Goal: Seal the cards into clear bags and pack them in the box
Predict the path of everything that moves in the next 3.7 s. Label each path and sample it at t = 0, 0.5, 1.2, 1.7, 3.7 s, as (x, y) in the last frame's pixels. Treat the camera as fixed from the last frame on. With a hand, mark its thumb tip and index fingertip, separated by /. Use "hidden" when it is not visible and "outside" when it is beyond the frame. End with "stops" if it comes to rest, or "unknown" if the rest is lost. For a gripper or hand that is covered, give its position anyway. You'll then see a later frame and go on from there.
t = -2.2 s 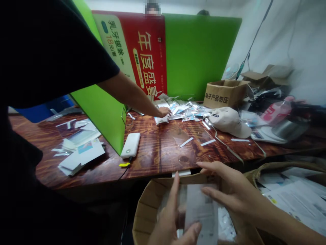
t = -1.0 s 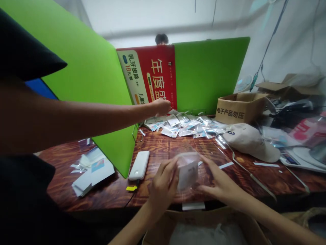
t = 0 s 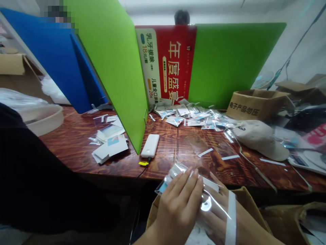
card in clear bag: (193, 193) (206, 215) (206, 243) (196, 243) hidden
left hand: (195, 198)/(203, 181) (195, 207)/(199, 185) (199, 224)/(204, 206) (179, 206)/(182, 196) (173, 121)/(171, 117)
right hand: (205, 214)/(191, 207) (209, 206)/(198, 197) (216, 187)/(210, 192) (216, 216)/(205, 204) unknown

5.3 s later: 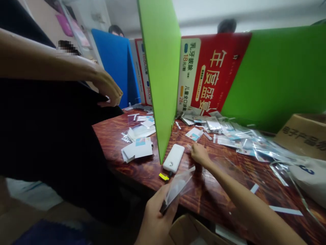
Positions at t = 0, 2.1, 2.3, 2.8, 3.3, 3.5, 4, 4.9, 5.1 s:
left hand: (178, 197)/(181, 183) outside outside/(199, 226) outside/(209, 236) outside outside outside (198, 199)/(208, 193) (200, 193)/(209, 194)

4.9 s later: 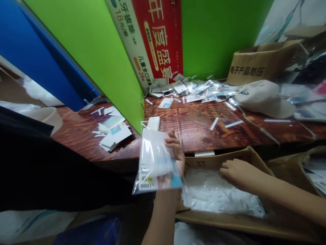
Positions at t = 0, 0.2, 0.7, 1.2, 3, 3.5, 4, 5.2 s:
card in clear bag: (158, 161) (162, 151) (217, 183) (232, 212) outside hidden hidden hidden
card in clear bag: hidden hidden hidden hidden hidden hidden (191, 97) (200, 141)
left hand: (167, 139)/(171, 131) (167, 135)/(171, 131) (194, 158)/(193, 155) (200, 177)/(198, 178) unknown
right hand: (224, 173)/(225, 180) (218, 165)/(218, 170) (224, 155)/(211, 153) (261, 180)/(243, 178) outside (206, 108)/(207, 105) (198, 105)/(196, 101) (222, 157)/(206, 142)

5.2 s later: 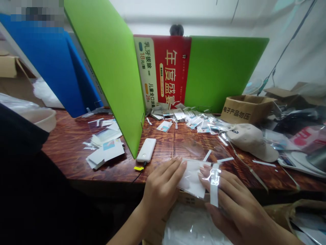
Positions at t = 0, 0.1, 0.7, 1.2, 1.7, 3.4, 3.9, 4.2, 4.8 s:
card in clear bag: (193, 179) (194, 183) (196, 190) (200, 216) (187, 215) (206, 232) hidden hidden hidden
card in clear bag: (165, 126) (165, 126) (165, 126) (165, 126) (165, 126) (165, 126) (165, 126) (164, 124) (159, 136)
left hand: (176, 178)/(187, 165) (181, 181)/(191, 168) (184, 189)/(194, 176) (187, 194)/(188, 177) (183, 206)/(190, 191) (198, 243)/(181, 189) (188, 154)/(185, 146) (173, 127)/(171, 124) (171, 134)/(169, 132)
right hand: (212, 200)/(198, 182) (209, 202)/(194, 182) (206, 206)/(191, 196) (195, 183)/(187, 175) (194, 178)/(193, 188) (222, 218)/(210, 191) unknown

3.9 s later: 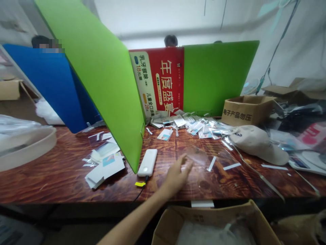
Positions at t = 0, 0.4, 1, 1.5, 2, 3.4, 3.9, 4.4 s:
card in clear bag: (165, 135) (164, 132) (160, 142) (160, 143) (161, 143) (186, 148) (181, 174) (176, 194)
small white packet: hidden hidden hidden hidden hidden hidden (209, 165) (226, 177)
left hand: (191, 164)/(188, 155) (174, 134)/(172, 132) (172, 142)/(170, 140) (173, 141)/(174, 141) (174, 142)/(174, 141) (182, 139)/(186, 138) (182, 182)/(186, 163) (178, 204)/(182, 183)

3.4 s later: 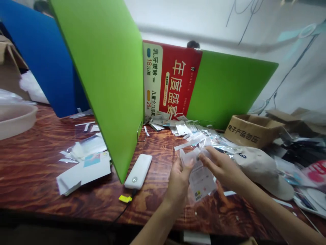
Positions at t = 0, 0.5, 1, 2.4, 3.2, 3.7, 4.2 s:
card in clear bag: (199, 176) (207, 241) outside outside outside outside hidden
small white packet: hidden (238, 216) outside hidden hidden hidden hidden
left hand: (190, 158)/(193, 154) (188, 226)/(201, 203) outside/(196, 239) outside/(218, 244) outside outside outside
right hand: (200, 156)/(202, 161) (220, 220)/(217, 215) outside/(240, 228) outside outside outside unknown

